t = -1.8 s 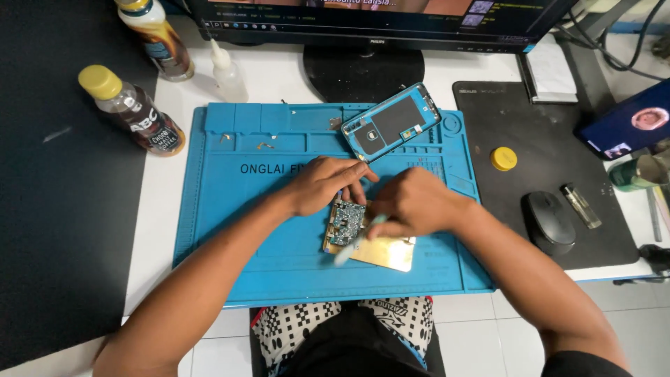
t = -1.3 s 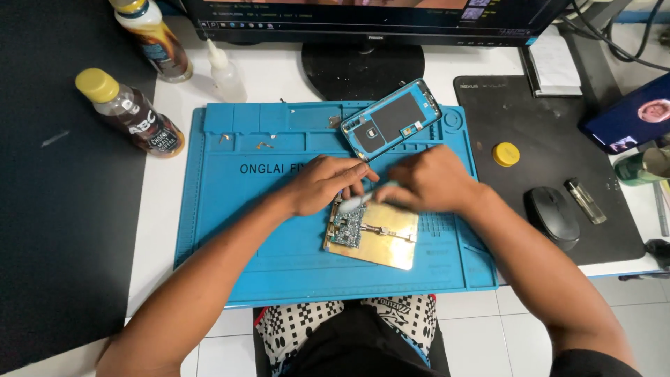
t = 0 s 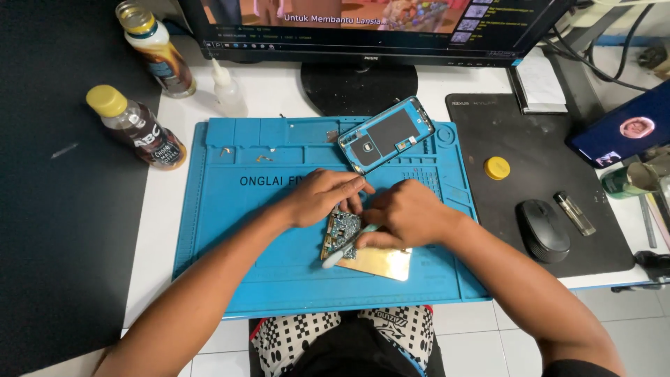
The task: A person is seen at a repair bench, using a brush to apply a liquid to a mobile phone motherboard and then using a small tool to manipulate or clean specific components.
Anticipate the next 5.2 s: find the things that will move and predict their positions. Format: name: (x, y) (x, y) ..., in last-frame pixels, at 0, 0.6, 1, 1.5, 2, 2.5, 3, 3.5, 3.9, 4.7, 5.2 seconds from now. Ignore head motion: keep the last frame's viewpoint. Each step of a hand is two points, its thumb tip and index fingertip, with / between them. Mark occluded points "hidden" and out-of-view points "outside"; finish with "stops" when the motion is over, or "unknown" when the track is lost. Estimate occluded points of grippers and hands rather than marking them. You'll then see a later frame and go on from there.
light blue-green toothbrush: (352, 242) (362, 224) (363, 210) (354, 230) (350, 240) (358, 211) (366, 198) (359, 244) (360, 246) (361, 234) (375, 211)
left hand: (362, 181)/(373, 199) (362, 181)/(372, 199) (361, 181)/(371, 198) (362, 182)/(371, 200) (360, 181)/(372, 195) (358, 178)/(372, 196) (354, 170)/(373, 194) (355, 173)/(373, 197) (356, 174)/(371, 199) (360, 177)/(372, 197) (361, 182)/(375, 197)
right hand: (359, 240)/(374, 223) (369, 228)/(391, 209) (372, 213)/(394, 199) (359, 235)/(377, 218) (355, 244)/(374, 223) (366, 215)/(387, 202) (373, 202)/(400, 192) (363, 246)/(378, 227) (363, 250)/(376, 231) (368, 237)/(378, 218) (383, 213)/(401, 196)

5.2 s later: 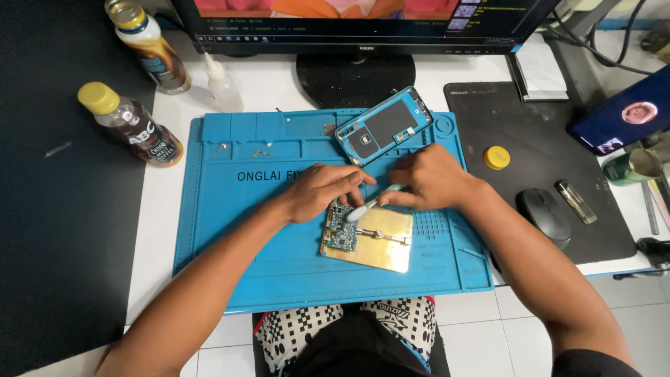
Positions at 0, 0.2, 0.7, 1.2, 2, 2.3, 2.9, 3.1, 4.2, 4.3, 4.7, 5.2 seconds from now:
light blue-green toothbrush: (374, 202) (355, 242) (370, 209) (370, 209) (367, 220) (374, 206) (366, 220) (367, 222) (401, 180) (421, 162) (447, 155) (442, 158)
small translucent squeeze bottle with nozzle: (223, 88) (223, 88) (223, 88) (223, 88) (223, 88) (223, 88) (223, 88) (221, 87) (327, 146) (330, 155) (339, 170) (338, 166)
left hand: (358, 173)/(373, 188) (358, 172)/(374, 189) (359, 177)/(374, 189) (359, 176)/(373, 189) (359, 181)/(375, 190) (359, 182)/(375, 188) (242, 96)/(193, 74) (239, 85)/(177, 65) (330, 160)/(351, 134) (329, 168)/(353, 147) (329, 171)/(357, 168) (339, 158)/(351, 164)
right hand: (381, 204)/(400, 187) (359, 245)/(376, 222) (378, 213)/(395, 195) (377, 213)/(393, 197) (373, 223)/(388, 206) (380, 208)/(399, 193) (376, 223)/(399, 204) (377, 225)/(395, 207) (404, 181)/(431, 177) (426, 164)/(438, 163) (461, 159)/(449, 155) (457, 162)/(446, 156)

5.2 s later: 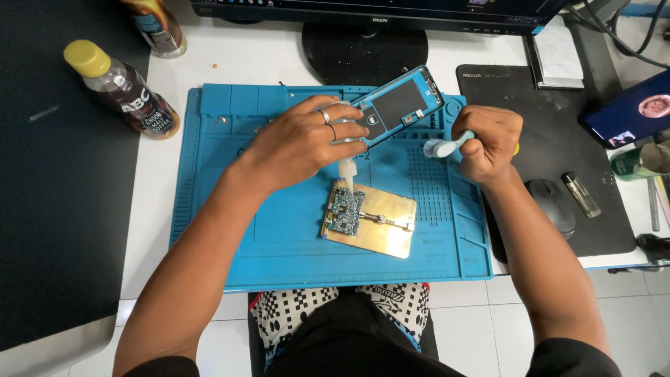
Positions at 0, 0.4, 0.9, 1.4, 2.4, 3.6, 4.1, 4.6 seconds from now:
light blue-green toothbrush: (452, 146) (451, 146) (446, 149) (442, 149) (440, 150) (359, 216) (370, 188) (361, 210)
small translucent squeeze bottle with nozzle: (343, 149) (341, 133) (341, 130) (344, 141) (351, 155) (218, 47) (209, 52) (209, 53)
left hand: (344, 140)/(356, 147) (352, 138)/(358, 139) (355, 133)/(358, 136) (356, 141)/(362, 148) (359, 158)/(370, 165) (235, 56)/(208, 27) (226, 64)/(192, 28) (245, 50)/outside
right hand: (468, 151)/(455, 143) (467, 150)/(455, 144) (462, 154)/(451, 147) (458, 154)/(450, 146) (453, 154)/(446, 148) (368, 220)/(376, 200) (378, 190)/(404, 177) (371, 212)/(390, 194)

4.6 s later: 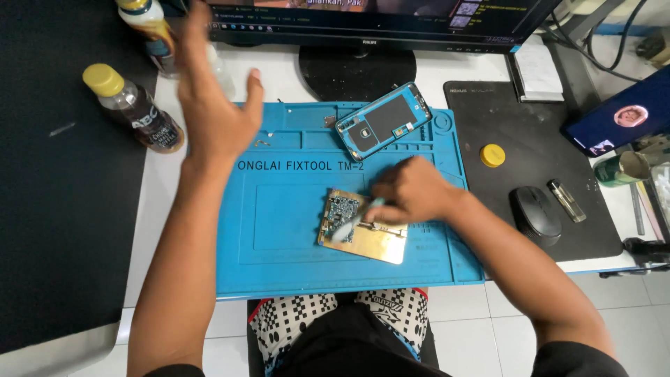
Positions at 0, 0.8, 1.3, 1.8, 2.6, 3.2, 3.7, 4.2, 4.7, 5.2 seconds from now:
light blue-green toothbrush: (358, 219) (356, 232) (369, 204) (358, 228) (360, 230) (363, 226) (370, 192) (354, 227) (354, 208) (355, 209)
left hand: (249, 72)/(198, 11) (344, 177)/(337, 197) (353, 178)/(358, 181) (365, 188)/(367, 205) (370, 196)/(376, 210) (370, 186)/(380, 191) (357, 186)/(368, 182) (350, 182)/(365, 180) (350, 188)/(366, 181) (353, 194)/(362, 184)
right hand: (368, 220)/(386, 204) (360, 232)/(375, 214) (375, 206)/(397, 191) (363, 230)/(380, 210) (367, 227)/(381, 208) (368, 228)/(380, 212) (377, 195)/(398, 183) (358, 228)/(374, 209) (358, 213)/(381, 195) (360, 211)/(387, 193)

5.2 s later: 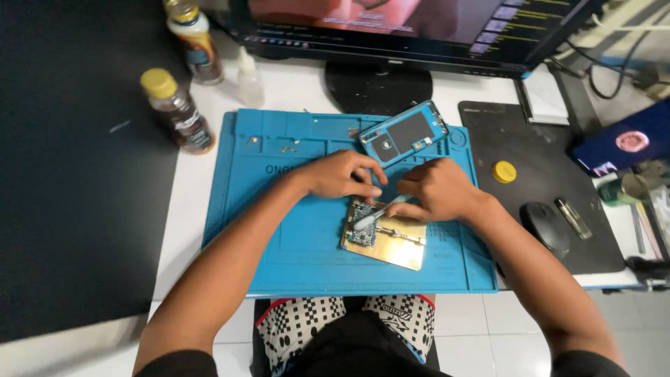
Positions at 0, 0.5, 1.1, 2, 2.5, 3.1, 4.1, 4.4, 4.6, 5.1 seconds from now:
left hand: (381, 197)/(388, 188) (390, 191)/(392, 185) (392, 170)/(390, 186) (392, 175)/(390, 186) (393, 174)/(391, 185) (391, 176)/(390, 184) (392, 186)/(392, 188) stops
right hand: (387, 213)/(412, 198) (394, 206)/(411, 199) (387, 221)/(401, 212) (398, 213)/(419, 197) (391, 222)/(415, 210) (387, 225)/(403, 212) (387, 226)/(403, 213) (393, 215)/(411, 204) stops

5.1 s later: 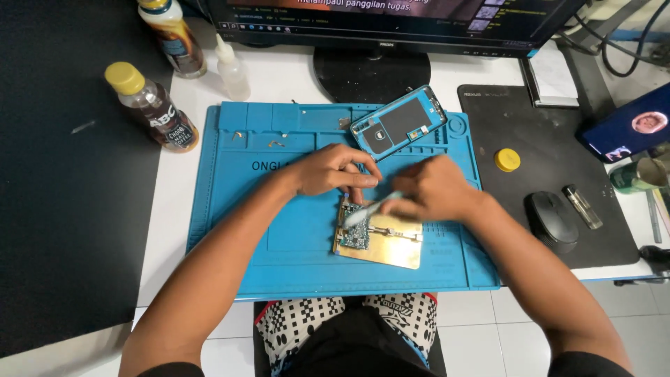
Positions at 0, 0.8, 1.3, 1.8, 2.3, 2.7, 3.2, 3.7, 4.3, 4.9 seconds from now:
light blue-green toothbrush: (373, 208) (363, 234) (369, 211) (366, 211) (364, 233) (370, 217) (379, 205) (367, 233) (381, 197) (366, 231)
right hand: (381, 213)/(402, 200) (372, 237)/(383, 219) (378, 215)/(395, 201) (376, 215)/(399, 201) (372, 232)/(386, 217) (377, 219)/(393, 203) (387, 210)/(405, 194) (373, 234)/(387, 217) (388, 199)/(405, 184) (370, 227)/(382, 208)

